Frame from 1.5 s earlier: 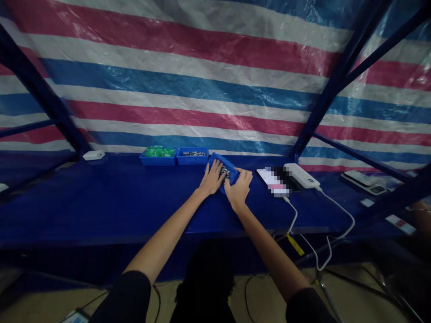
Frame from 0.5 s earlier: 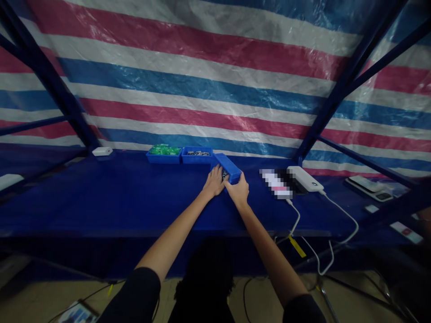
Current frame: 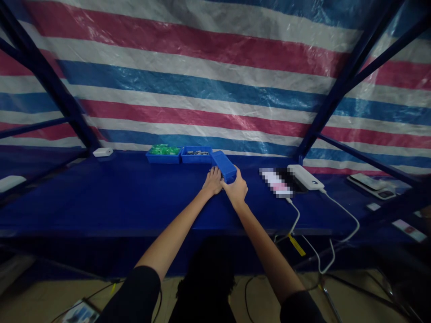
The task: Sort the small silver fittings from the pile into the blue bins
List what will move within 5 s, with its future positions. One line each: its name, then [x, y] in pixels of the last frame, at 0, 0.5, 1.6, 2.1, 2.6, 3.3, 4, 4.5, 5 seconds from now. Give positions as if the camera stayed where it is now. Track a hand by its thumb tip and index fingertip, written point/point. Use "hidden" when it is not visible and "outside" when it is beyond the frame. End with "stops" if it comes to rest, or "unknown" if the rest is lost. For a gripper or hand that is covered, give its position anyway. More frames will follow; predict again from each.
blue plastic bin: [224, 165] [227, 164] [249, 160] [241, 159] [233, 158] [229, 159] [228, 157] stops
blue plastic bin: [197, 155] [197, 155] [197, 155] [197, 155] [197, 155] [197, 155] [197, 155] [194, 155] [192, 164]
pile of long gray metal parts: [197, 153] [197, 153] [197, 153] [197, 153] [197, 153] [197, 153] [197, 153] [194, 154] [193, 164]
right hand: [224, 180]/[233, 165] [228, 179]/[237, 164] [253, 165]/[257, 167] unknown

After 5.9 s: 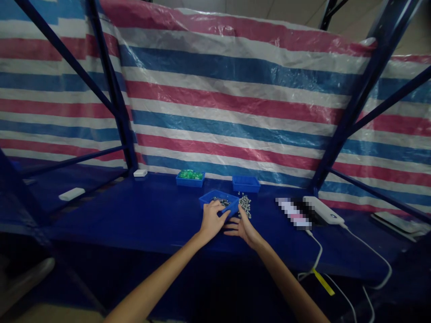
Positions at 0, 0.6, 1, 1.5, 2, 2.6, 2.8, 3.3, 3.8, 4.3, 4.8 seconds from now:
blue plastic bin: [220, 202] [228, 203] [231, 199] [230, 192] [228, 193] [227, 193] [227, 192] [228, 193] [225, 193] [230, 191] [242, 178]
pile of long gray metal parts: [222, 202] [230, 204] [231, 201] hidden hidden [224, 206] stops
left hand: [230, 210]/[231, 214] [228, 207]/[231, 203] [230, 200]/[227, 191] [230, 200]/[230, 192] [227, 200]/[224, 191] [223, 199]/[224, 195] [222, 198]/[224, 194] [224, 197]/[224, 193] [226, 201]/[223, 193] [224, 199]/[221, 193] [218, 196]/[219, 187]
right hand: [238, 205]/[233, 206] [232, 209]/[242, 201] [229, 213]/[239, 197] [228, 215]/[231, 196] [227, 214]/[230, 194] [226, 214]/[227, 195] [226, 214]/[228, 195] [227, 213]/[228, 194] [226, 214]/[225, 196] [231, 210]/[231, 193] [242, 190]/[253, 177]

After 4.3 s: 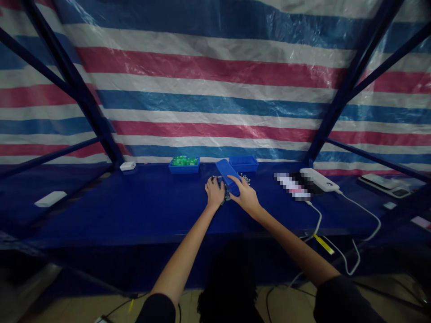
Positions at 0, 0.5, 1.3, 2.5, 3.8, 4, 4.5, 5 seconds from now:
blue plastic bin: [228, 173] [239, 159] [216, 157] [215, 163] stops
blue plastic bin: [185, 166] [185, 166] [185, 166] [185, 166] [184, 171] [184, 179] [200, 187] [197, 184]
pile of green plastic packets: [185, 161] [185, 161] [185, 161] [185, 161] [182, 167] [182, 175] [195, 181] [191, 186]
left hand: [222, 182]/[218, 177] [215, 180]/[216, 171] [217, 163]/[219, 163] [225, 168]/[229, 163] [187, 179]/[187, 178] [184, 188]/[183, 189] [194, 190]/[194, 192] [191, 188]/[183, 175]
right hand: [231, 193]/[229, 176] [241, 170]/[251, 156] [242, 171]/[242, 163] [238, 174]/[236, 172] [244, 171]/[239, 174] [243, 170]/[238, 172] [208, 178]/[202, 184] [198, 193]/[201, 176]

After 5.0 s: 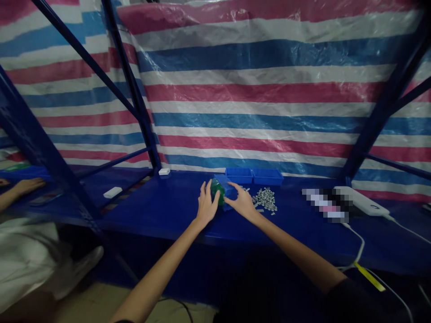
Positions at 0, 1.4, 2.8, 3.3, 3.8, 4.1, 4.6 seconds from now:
blue plastic bin: [224, 190] [229, 170] [204, 164] [210, 172] stops
pile of green plastic packets: [217, 192] [210, 198] stops
left hand: [219, 193]/[212, 181] [224, 202]/[224, 193] [207, 171]/[212, 171] [215, 176]/[218, 176] [202, 188]/[195, 183] [202, 189]/[197, 184] [266, 196]/[267, 194]
right hand: [225, 197]/[228, 183] [235, 188]/[235, 175] [270, 177]/[268, 173] [272, 182]/[271, 176] [275, 182]/[274, 180] [265, 192]/[265, 187] [267, 189]/[265, 186]

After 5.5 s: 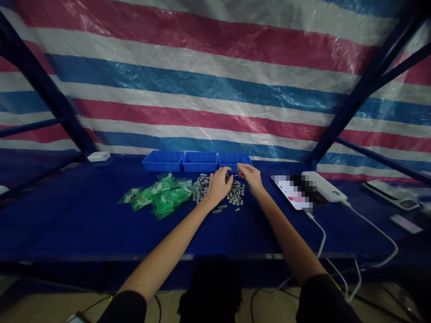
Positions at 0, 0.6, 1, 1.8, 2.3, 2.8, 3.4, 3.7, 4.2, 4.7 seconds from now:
left hand: [232, 176]/[233, 172] [225, 176]/[226, 173] [225, 177]/[227, 175] [227, 181]/[229, 180] [230, 173]/[230, 171] [227, 174]/[226, 169] [224, 179]/[224, 174] [225, 182]/[228, 179] [225, 182]/[227, 179] [229, 177]/[228, 173]
right hand: [237, 165]/[237, 166] [237, 171]/[235, 167] [238, 177]/[234, 176] [235, 178]/[234, 179] [233, 171]/[230, 172] [236, 170]/[235, 170] [231, 184]/[229, 177] [232, 183]/[230, 179] [232, 183]/[233, 179] [233, 175]/[232, 174]

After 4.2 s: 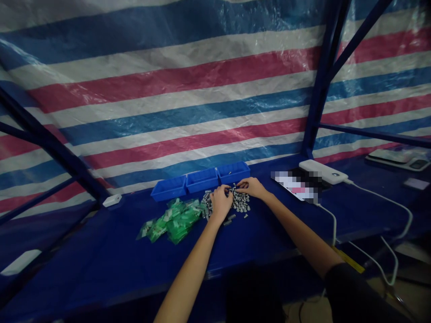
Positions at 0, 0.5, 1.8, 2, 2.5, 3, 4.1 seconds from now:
left hand: [230, 193]/[230, 189] [231, 188]/[230, 184] [228, 186]/[228, 183] [246, 199]/[243, 191] [251, 211]/[242, 192] [233, 191]/[231, 188] [234, 185]/[233, 186]
right hand: [236, 191]/[236, 188] [235, 184]/[234, 183] [235, 180]/[233, 172] [238, 194]/[236, 185] [241, 199]/[238, 192] [237, 194]/[236, 190] [233, 180]/[231, 179]

